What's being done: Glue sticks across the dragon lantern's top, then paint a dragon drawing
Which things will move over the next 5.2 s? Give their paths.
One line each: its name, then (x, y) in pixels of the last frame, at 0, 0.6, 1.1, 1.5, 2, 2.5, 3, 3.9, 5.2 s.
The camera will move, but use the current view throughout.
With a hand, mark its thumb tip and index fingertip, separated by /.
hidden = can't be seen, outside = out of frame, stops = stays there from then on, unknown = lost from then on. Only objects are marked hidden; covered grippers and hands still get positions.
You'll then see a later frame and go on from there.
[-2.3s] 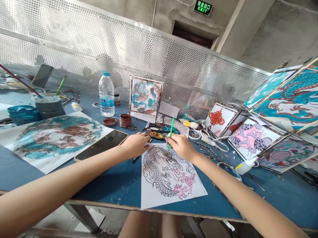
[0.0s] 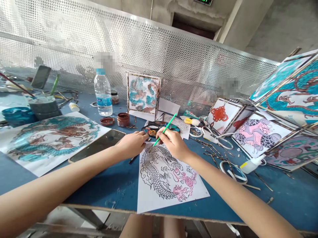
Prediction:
green paintbrush: (164, 131) (164, 129) (161, 130) (160, 132) (158, 131) (158, 129) (159, 130) (154, 134) (165, 134)
right hand: (159, 133)/(157, 140) (158, 132)/(158, 139) (157, 132)/(156, 138) (156, 135)/(155, 139) (153, 133)/(152, 137) (154, 132)/(153, 138) (155, 131)/(154, 137) (149, 137)/(148, 141) (161, 135)/(159, 140)

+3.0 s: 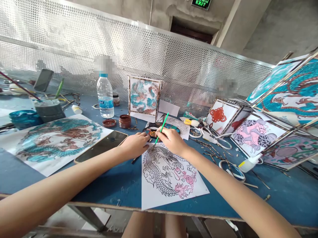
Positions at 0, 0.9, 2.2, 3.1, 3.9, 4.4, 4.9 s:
green paintbrush: (160, 131) (156, 135) (166, 134) (120, 92) (26, 75) (25, 79) (24, 70)
left hand: (149, 144)/(148, 142) (148, 144)/(148, 142) (148, 144)/(149, 141) (127, 109)/(127, 102) (43, 76)/(39, 73) (36, 67)/(32, 72) (32, 59)/(31, 62)
right hand: (157, 132)/(156, 137) (152, 138)/(151, 142) (162, 136)/(160, 140) (175, 126)/(176, 118) (209, 139)/(209, 138) (209, 141)/(208, 140) (209, 141)/(208, 140)

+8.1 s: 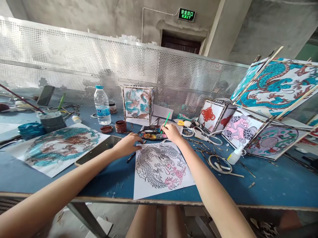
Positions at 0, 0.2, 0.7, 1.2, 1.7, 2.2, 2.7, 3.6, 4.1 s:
green paintbrush: (165, 124) (166, 125) (166, 125) (166, 125) (165, 126) (166, 125) (167, 123) (166, 125) (173, 121)
right hand: (162, 126)/(161, 131) (162, 127)/(160, 131) (162, 127)/(161, 131) (162, 127)/(161, 132) (162, 127)/(160, 130) (162, 126)/(160, 130) (163, 126)/(162, 131) (163, 126)/(161, 130) (167, 122)/(167, 128)

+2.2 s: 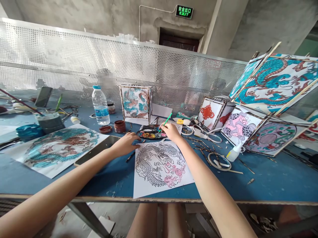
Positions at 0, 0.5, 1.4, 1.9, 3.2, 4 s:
green paintbrush: (164, 124) (166, 122) (165, 124) (172, 119) (142, 133) (145, 132)
right hand: (161, 125)/(159, 129) (162, 125)/(161, 130) (161, 125)/(160, 129) (165, 121)/(165, 127) (138, 138)/(141, 143) (141, 135)/(144, 141)

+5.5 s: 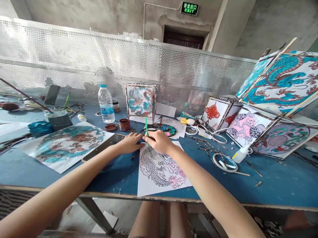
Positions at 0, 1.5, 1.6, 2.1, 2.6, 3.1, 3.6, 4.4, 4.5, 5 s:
green paintbrush: (148, 134) (152, 130) (152, 130) (152, 132) (148, 134) (146, 135) (145, 134) (175, 118) (175, 123) (172, 126)
right hand: (144, 137)/(147, 143) (148, 133)/(153, 140) (148, 133)/(154, 140) (148, 134)/(152, 140) (145, 136)/(148, 143) (143, 138)/(146, 144) (140, 140)/(143, 146) (169, 120)/(168, 124) (170, 122)/(170, 126) (167, 125)/(165, 131)

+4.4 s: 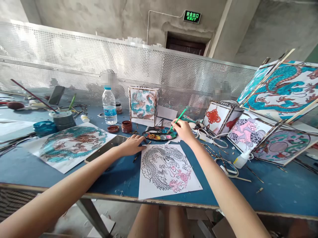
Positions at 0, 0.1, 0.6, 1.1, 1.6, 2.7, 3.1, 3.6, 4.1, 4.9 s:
green paintbrush: (177, 121) (177, 126) (174, 129) (174, 129) (174, 129) (151, 146) (152, 144) (157, 141) (159, 139) (154, 148)
right hand: (171, 123)/(170, 127) (173, 125)/(172, 129) (169, 128)/(167, 134) (169, 128)/(167, 134) (169, 128)/(168, 134) (146, 150)/(150, 159) (146, 147)/(148, 154) (150, 142)/(152, 151) (153, 140)/(154, 151) (150, 146)/(154, 158)

